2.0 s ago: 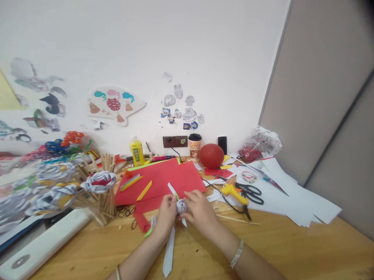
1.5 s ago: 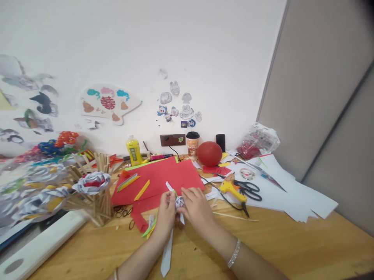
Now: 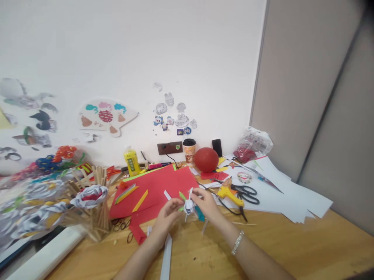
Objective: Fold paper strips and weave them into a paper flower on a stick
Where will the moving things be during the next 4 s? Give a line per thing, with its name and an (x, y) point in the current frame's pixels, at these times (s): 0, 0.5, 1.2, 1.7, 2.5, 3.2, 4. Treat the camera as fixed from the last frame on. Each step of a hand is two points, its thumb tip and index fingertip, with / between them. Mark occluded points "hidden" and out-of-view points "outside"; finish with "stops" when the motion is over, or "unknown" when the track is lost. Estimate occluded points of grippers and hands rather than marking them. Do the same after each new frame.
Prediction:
white and green woven paper flower: (189, 206) (181, 206) (180, 211) (180, 210) (186, 228) stops
left hand: (183, 208)/(181, 204) (178, 204)/(176, 200) (179, 206)/(178, 204) (178, 207)/(177, 206) (187, 215)/(182, 217) (187, 220)/(183, 218) (182, 221)/(183, 220)
right hand: (191, 195)/(189, 195) (186, 204)/(183, 199) (186, 206)/(179, 200) (184, 207)/(180, 201) (188, 215)/(190, 215) (187, 218)/(189, 214) (190, 217)/(187, 217)

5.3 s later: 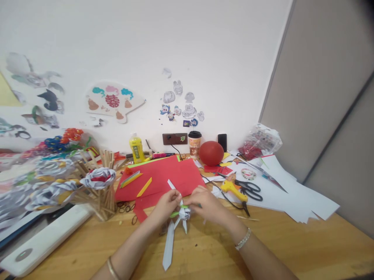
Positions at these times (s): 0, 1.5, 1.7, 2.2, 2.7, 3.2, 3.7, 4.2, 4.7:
white and green woven paper flower: (184, 213) (184, 213) (183, 211) (184, 215) (181, 209) (180, 199) (183, 199) (183, 194) (180, 201)
left hand: (185, 195)/(180, 200) (182, 196)/(179, 200) (181, 195)/(178, 199) (184, 198)/(180, 201) (181, 194)/(177, 198) (177, 186)/(175, 190) (187, 208)/(187, 193) (184, 197)/(182, 192) (186, 201)/(184, 196)
right hand: (190, 205)/(182, 206) (193, 208)/(178, 206) (194, 209)/(178, 206) (192, 208)/(178, 209) (193, 209)/(178, 201) (184, 205)/(189, 181) (186, 206)/(188, 179) (188, 197)/(187, 179) (185, 200)/(184, 186)

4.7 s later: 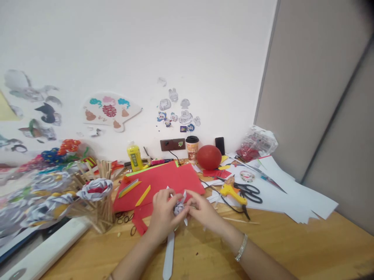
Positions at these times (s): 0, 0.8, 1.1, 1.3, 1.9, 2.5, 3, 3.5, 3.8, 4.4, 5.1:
white and green woven paper flower: (179, 208) (182, 210) (184, 223) (186, 223) (185, 213) (186, 221) (187, 222) (186, 222) (185, 224) (184, 225) (184, 222)
left hand: (186, 207)/(183, 203) (181, 201)/(176, 213) (182, 203)/(181, 208) (187, 210)/(185, 211) (183, 204)/(180, 205) (188, 207)/(184, 209) (187, 209)/(185, 211) (185, 211)/(185, 211) (184, 213)/(184, 212) (184, 214)/(182, 216) (184, 204)/(183, 207)
right hand: (185, 207)/(183, 192) (188, 201)/(184, 199) (187, 203)/(186, 215) (185, 205)/(186, 214) (187, 205)/(184, 203) (186, 207)/(190, 208) (185, 210)/(191, 210) (187, 212)/(189, 209) (187, 214)/(189, 209) (188, 214)/(188, 211) (188, 210)/(184, 210)

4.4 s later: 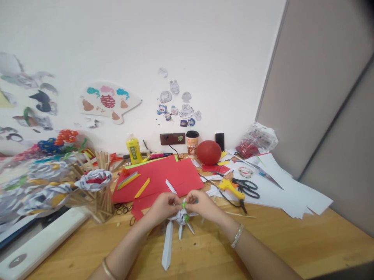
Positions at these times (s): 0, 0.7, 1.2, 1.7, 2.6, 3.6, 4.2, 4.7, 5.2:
white and green woven paper flower: (182, 217) (182, 214) (181, 213) (181, 213) (178, 206) (177, 203) (180, 193) (182, 199) (183, 193)
left hand: (182, 207)/(180, 208) (183, 197)/(181, 200) (184, 197)/(180, 201) (180, 197)/(177, 201) (174, 191)/(175, 196) (177, 189)/(173, 194) (176, 188)/(174, 185) (181, 196)/(181, 192) (180, 198)/(181, 194)
right hand: (187, 207)/(186, 204) (186, 203)/(182, 203) (184, 204)/(180, 203) (183, 205)/(178, 207) (179, 209)/(175, 202) (178, 211)/(180, 190) (185, 197)/(185, 186) (187, 197)/(182, 192) (191, 196)/(183, 193)

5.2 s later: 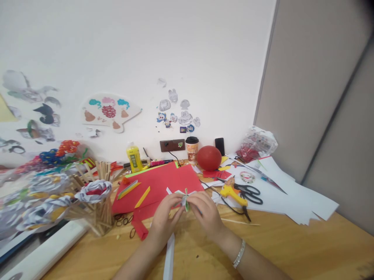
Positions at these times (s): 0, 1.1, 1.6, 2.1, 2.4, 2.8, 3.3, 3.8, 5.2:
white and green woven paper flower: (185, 201) (182, 201) (186, 212) (189, 220) (188, 227) (188, 227) (189, 225) (186, 221) (181, 219)
left hand: (181, 207)/(182, 202) (178, 206)/(184, 199) (184, 207)/(182, 206) (188, 209)/(185, 212) (190, 216)/(186, 217) (187, 218)/(182, 218) (183, 220)/(183, 219) (184, 207)/(185, 210) (183, 202)/(181, 211)
right hand: (192, 204)/(185, 201) (193, 209)/(184, 201) (190, 205)/(186, 204) (190, 209)/(190, 208) (189, 217)/(192, 214) (188, 217)/(190, 213) (189, 216)/(187, 215) (188, 212)/(186, 212) (186, 217)/(179, 218)

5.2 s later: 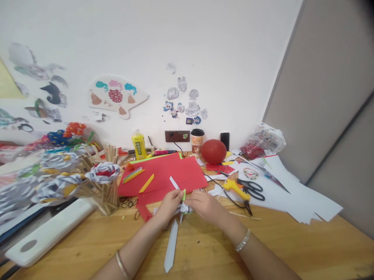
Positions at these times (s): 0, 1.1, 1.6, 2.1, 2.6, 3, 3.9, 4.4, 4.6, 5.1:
white and green woven paper flower: (184, 207) (181, 199) (179, 199) (180, 197) (186, 195) (185, 188) (186, 188) (188, 188) (189, 193) (189, 201)
left hand: (186, 191)/(183, 200) (183, 187)/(183, 196) (182, 188)/(181, 196) (179, 185)/(180, 193) (182, 185)/(182, 186) (183, 188)/(181, 192) (185, 188)/(185, 187) (185, 189)/(187, 185) (182, 186)/(182, 180) (188, 194)/(188, 192)
right hand: (189, 206)/(182, 206) (191, 200)/(183, 191) (183, 203)/(179, 191) (186, 199)/(185, 184) (194, 189)/(191, 181) (195, 186)/(192, 182) (205, 177)/(202, 179) (196, 186)/(193, 186) (196, 187)/(193, 188) (192, 194)/(186, 189)

